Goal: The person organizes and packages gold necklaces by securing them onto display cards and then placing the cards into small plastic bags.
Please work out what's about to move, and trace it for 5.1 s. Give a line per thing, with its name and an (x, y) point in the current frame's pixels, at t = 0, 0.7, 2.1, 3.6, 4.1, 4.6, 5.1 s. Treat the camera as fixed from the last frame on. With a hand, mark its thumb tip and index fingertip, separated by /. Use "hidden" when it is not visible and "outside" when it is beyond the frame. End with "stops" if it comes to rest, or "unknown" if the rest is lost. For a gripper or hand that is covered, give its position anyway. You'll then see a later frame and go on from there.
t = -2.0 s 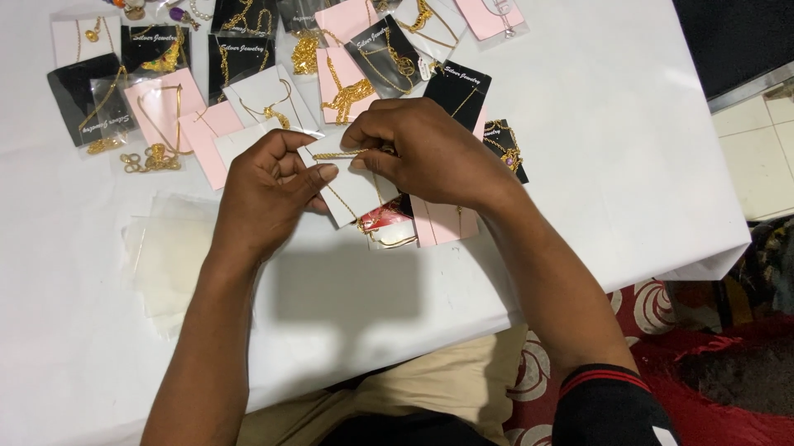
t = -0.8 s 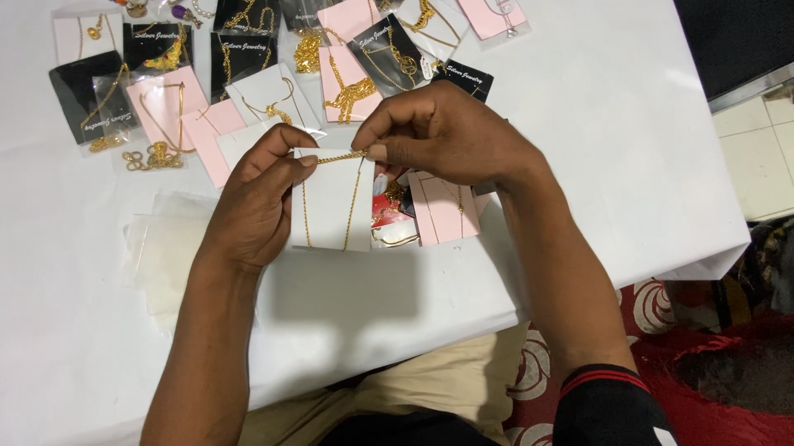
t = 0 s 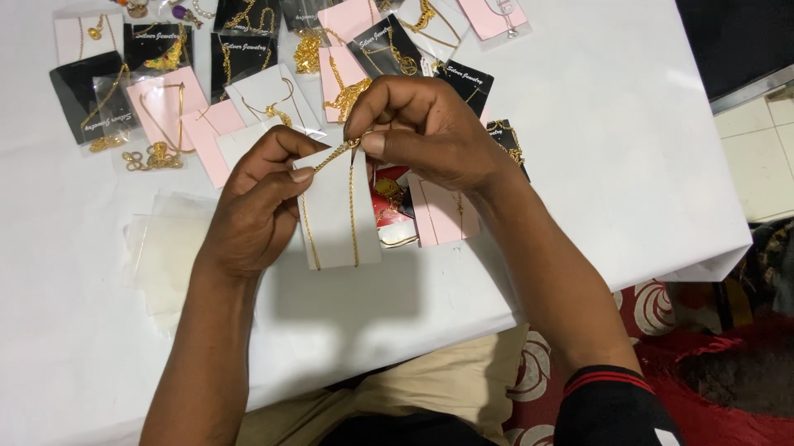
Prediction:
black-and-white display card with gold necklace: (336, 207) (329, 198) (306, 187) (346, 120) (378, 78) (385, 70) (385, 72)
left hand: (309, 173)/(311, 158) (312, 164)/(310, 152) (295, 150)/(294, 143) (337, 157)/(318, 183) (219, 199)/(185, 181) (182, 257)/(165, 240) (145, 248)/(139, 245)
right hand: (362, 144)/(353, 137) (351, 148)/(337, 142) (332, 146)/(320, 135) (345, 105)/(330, 84) (385, 59)/(370, 41) (393, 49)/(380, 29) (392, 50)/(378, 28)

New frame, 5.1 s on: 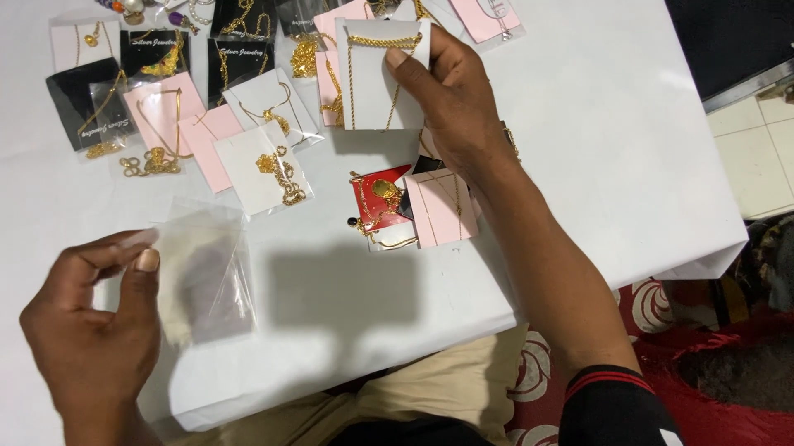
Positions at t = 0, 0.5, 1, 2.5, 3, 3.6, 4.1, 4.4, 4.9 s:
black-and-white display card with gold necklace: (383, 74) (388, 67) (392, 64) (384, 74) (378, 81) (359, 108) (349, 119) (344, 124) (350, 130)
small clear plastic bag: (205, 273) (270, 137) (269, 104) (260, 91) (255, 95) (264, 106) (260, 109) (256, 111) (263, 115)
left hand: (145, 253)/(139, 250) (275, 129)/(260, 119) (255, 105)/(245, 107) (260, 103)/(236, 109) (262, 103)/(237, 111) (282, 111)/(265, 108) (296, 113)/(286, 117) (292, 114)/(285, 114) (300, 118)/(287, 115)
right hand: (390, 53)/(376, 32) (399, 46)/(383, 28) (404, 39)/(392, 27) (388, 53)/(387, 27) (376, 63)/(376, 35) (351, 93)/(347, 68) (340, 106)/(348, 94) (342, 97)/(340, 104) (335, 98)/(328, 101)

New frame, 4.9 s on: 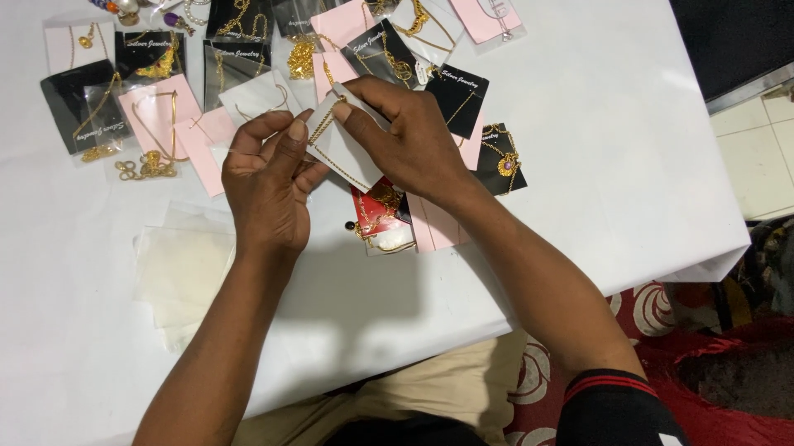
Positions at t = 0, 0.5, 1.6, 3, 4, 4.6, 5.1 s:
black-and-white display card with gold necklace: (349, 138) (342, 142) (332, 146) (343, 152) (321, 135) (332, 132) (346, 136)
small clear plastic bag: (261, 121) (255, 121) (252, 117) (256, 112) (271, 80) (275, 88) (248, 101)
left hand: (298, 124)/(286, 120) (291, 122)/(289, 125) (284, 124)/(271, 133) (305, 131)/(291, 117) (276, 120)/(291, 115) (303, 131)/(296, 175) (265, 122)/(259, 95)
right hand: (333, 106)/(327, 107) (329, 110)/(325, 115) (320, 123)/(325, 102) (333, 108)/(333, 114) (334, 121)/(316, 99) (343, 111)/(330, 96) (348, 109)/(343, 101)

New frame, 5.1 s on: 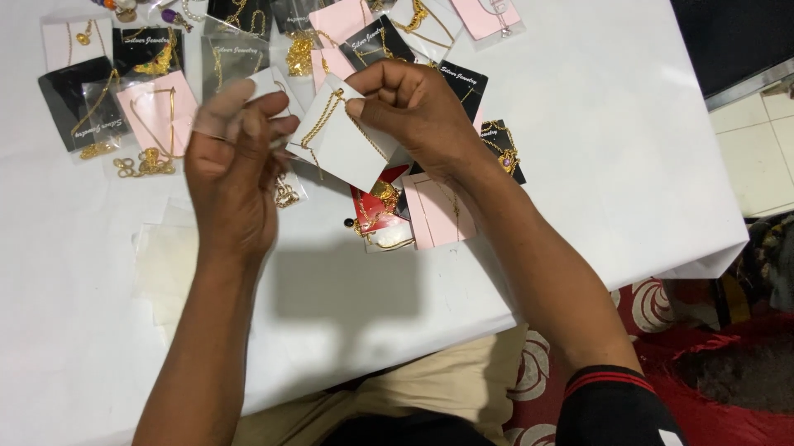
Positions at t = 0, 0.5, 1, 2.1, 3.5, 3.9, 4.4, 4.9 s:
black-and-white display card with gold necklace: (344, 133) (330, 144) (322, 133) (305, 108) (290, 136) (265, 135) (281, 113) (285, 111)
small clear plastic bag: (246, 97) (260, 107) (250, 90) (222, 72) (212, 80) (220, 89) (253, 79) (259, 80)
left hand: (263, 118)/(257, 91) (317, 137)/(306, 131) (299, 131)/(292, 116) (273, 116)/(290, 114) (298, 136)/(263, 100) (260, 99)/(233, 108) (283, 107)/(269, 103) (223, 100)/(248, 117)
right hand: (346, 106)/(341, 97) (329, 120)/(337, 113) (321, 129)/(317, 119) (322, 118)/(325, 110) (308, 142)/(294, 156) (300, 154)/(291, 153) (317, 133)/(313, 136) (317, 127)/(325, 114)

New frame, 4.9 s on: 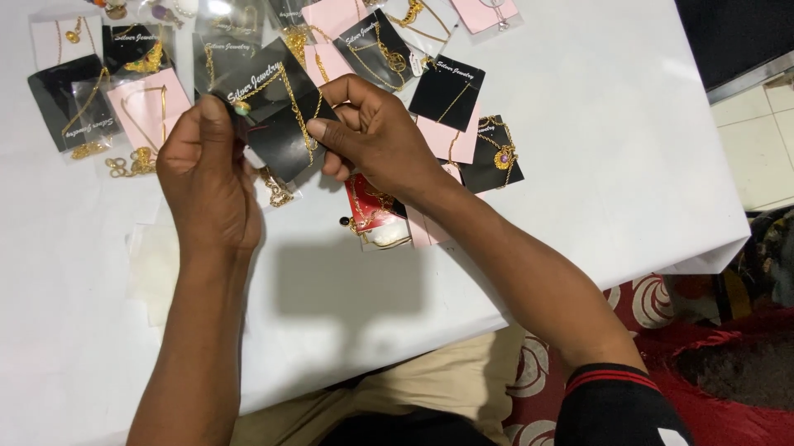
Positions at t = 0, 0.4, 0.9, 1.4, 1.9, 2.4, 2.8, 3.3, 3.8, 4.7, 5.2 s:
black-and-white display card with gold necklace: (275, 109) (280, 103) (303, 75) (281, 107) (269, 111) (297, 90) (341, 140) (332, 153) (323, 151) (324, 162) (310, 156)
small clear plastic bag: (248, 77) (252, 74) (289, 58) (246, 80) (241, 95) (272, 91) (331, 155) (329, 168) (324, 166) (322, 173) (310, 167)
left hand: (210, 98)/(237, 115) (232, 106)/(252, 122) (280, 126)/(279, 138) (246, 118)/(254, 100) (270, 125)/(262, 105) (221, 122)/(268, 105) (288, 154)/(300, 169) (318, 155)/(324, 157) (310, 146)/(315, 143) (310, 142)/(313, 140) (296, 138)/(300, 132)
right hand: (309, 125)/(317, 112) (318, 110)/(320, 95) (331, 91)/(336, 80) (321, 109)/(321, 86) (314, 107)/(313, 81) (350, 83)/(344, 83) (363, 93)/(345, 84) (345, 96)/(327, 102) (330, 133)/(318, 96) (325, 140)/(320, 120) (326, 134)/(328, 122)

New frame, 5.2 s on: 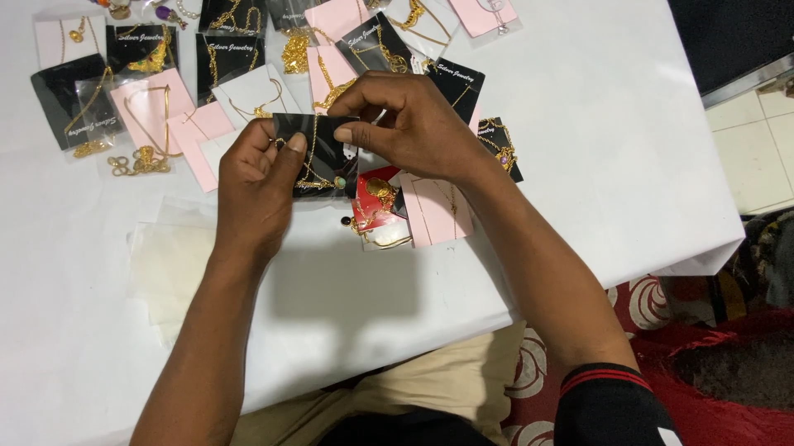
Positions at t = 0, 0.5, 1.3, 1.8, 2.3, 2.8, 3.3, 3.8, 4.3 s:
black-and-white display card with gold necklace: (315, 155) (326, 146) (330, 164) (325, 159) (325, 158) (328, 169) (326, 164) (291, 125) (514, 19)
small clear plastic bag: (315, 166) (326, 161) (330, 172) (325, 167) (325, 166) (327, 175) (326, 171) (295, 133) (514, 24)
left hand: (302, 137)/(305, 131) (313, 140)/(315, 126) (315, 140)/(318, 138) (306, 134)/(311, 137) (308, 134)/(316, 137) (311, 138)/(320, 137) (306, 135)/(313, 133) (271, 124)/(254, 134) (237, 114)/(240, 115)
right hand: (332, 133)/(334, 121) (343, 105)/(329, 89) (337, 132)/(338, 128) (335, 122)/(329, 119) (333, 130)/(342, 124) (339, 133)/(346, 138) (332, 127)/(333, 106) (332, 126)/(337, 126) outside

